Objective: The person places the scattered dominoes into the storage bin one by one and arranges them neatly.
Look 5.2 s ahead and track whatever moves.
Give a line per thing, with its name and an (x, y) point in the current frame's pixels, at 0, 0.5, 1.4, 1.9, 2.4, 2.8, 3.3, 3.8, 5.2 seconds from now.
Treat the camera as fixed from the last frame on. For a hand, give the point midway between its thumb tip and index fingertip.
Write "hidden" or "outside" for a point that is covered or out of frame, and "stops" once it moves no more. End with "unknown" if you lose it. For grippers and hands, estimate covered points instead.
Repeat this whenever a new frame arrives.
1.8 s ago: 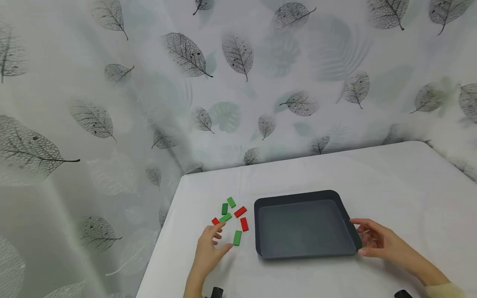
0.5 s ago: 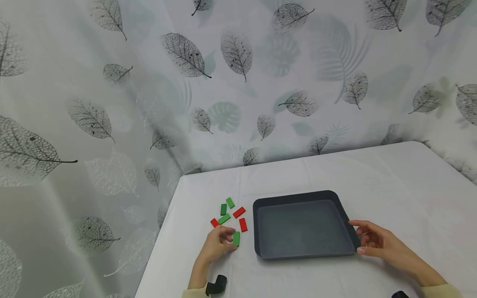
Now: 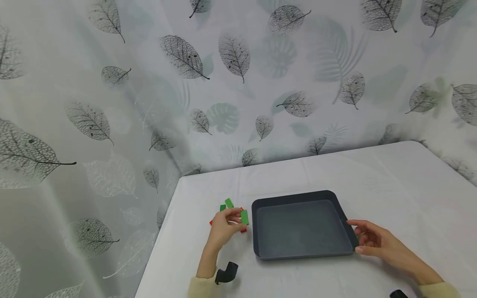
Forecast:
light green domino: (244, 218) (306, 208) (339, 222) stops
red domino: (211, 223) (211, 223) (211, 223) (211, 223) (211, 223) (211, 223) (211, 223) (214, 224) (286, 202)
left hand: (247, 219) (307, 209) (340, 222) (340, 220) (286, 202) (224, 212) (215, 225) (215, 227) (287, 202)

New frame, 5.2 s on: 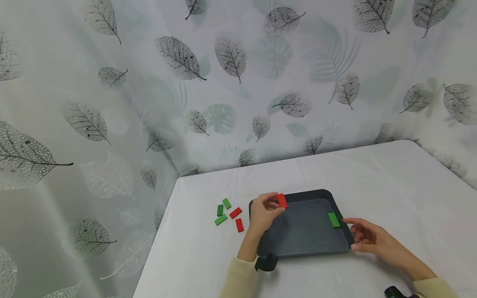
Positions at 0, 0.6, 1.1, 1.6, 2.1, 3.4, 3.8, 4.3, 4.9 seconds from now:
red domino: (282, 201) (320, 210) (326, 217) stops
left hand: (284, 201) (321, 211) (328, 218) (329, 221) (330, 221) (221, 218) (226, 221) (229, 222) (230, 222)

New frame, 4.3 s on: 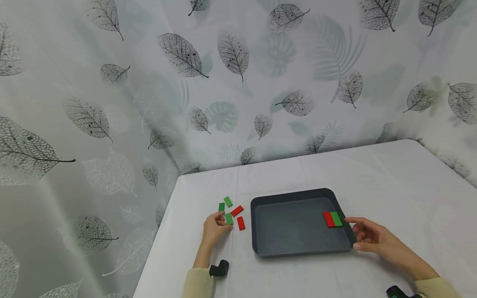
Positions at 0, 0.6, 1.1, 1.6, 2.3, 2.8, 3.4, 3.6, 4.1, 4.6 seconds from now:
light green domino: (230, 219) (230, 218) (231, 208) (279, 200) (319, 213) (322, 219) stops
left hand: (231, 220) (232, 220) (234, 208) (281, 201) (320, 214) (323, 221) (323, 221) (323, 219) (282, 196) (221, 196)

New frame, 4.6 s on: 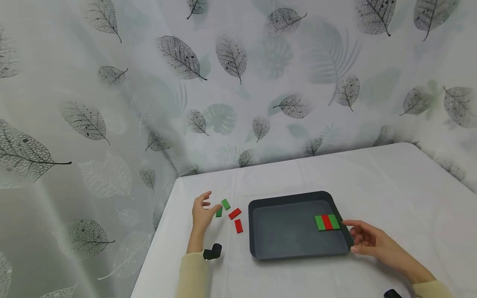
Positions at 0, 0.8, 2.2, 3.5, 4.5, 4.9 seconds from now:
dark green domino: (219, 212) (219, 209) (220, 207) (299, 205) (312, 222) (313, 223)
left hand: (219, 199) (221, 209) (223, 208) (302, 206) (315, 222) (315, 224)

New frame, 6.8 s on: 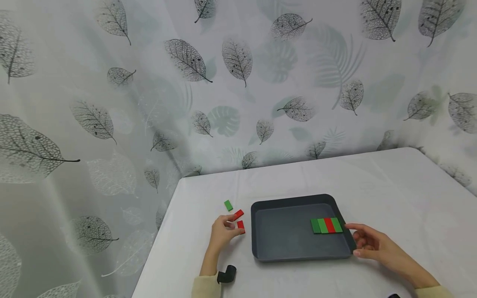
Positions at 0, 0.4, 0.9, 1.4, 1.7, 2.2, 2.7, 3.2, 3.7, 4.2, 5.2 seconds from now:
red domino: (241, 226) (241, 227) (240, 226) (238, 215) (256, 210) (292, 215) (306, 223) (309, 225) stops
left hand: (242, 224) (243, 228) (242, 227) (240, 215) (258, 211) (294, 215) (309, 224) (311, 226) (312, 228) (303, 214) (238, 217)

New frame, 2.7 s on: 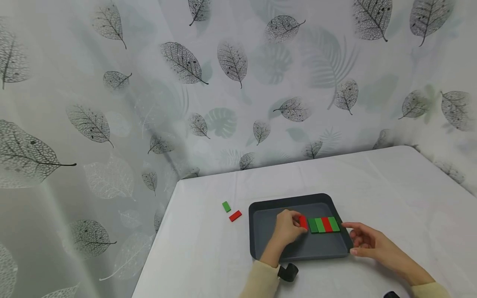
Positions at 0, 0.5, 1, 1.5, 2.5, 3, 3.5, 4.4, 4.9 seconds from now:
red domino: (236, 216) (236, 216) (236, 216) (236, 216) (236, 216) (237, 217) (239, 217) (240, 217) (237, 204)
left hand: (306, 223) (308, 225) (309, 227) (300, 214) (236, 217) (238, 220) (242, 219) (242, 219) (240, 206)

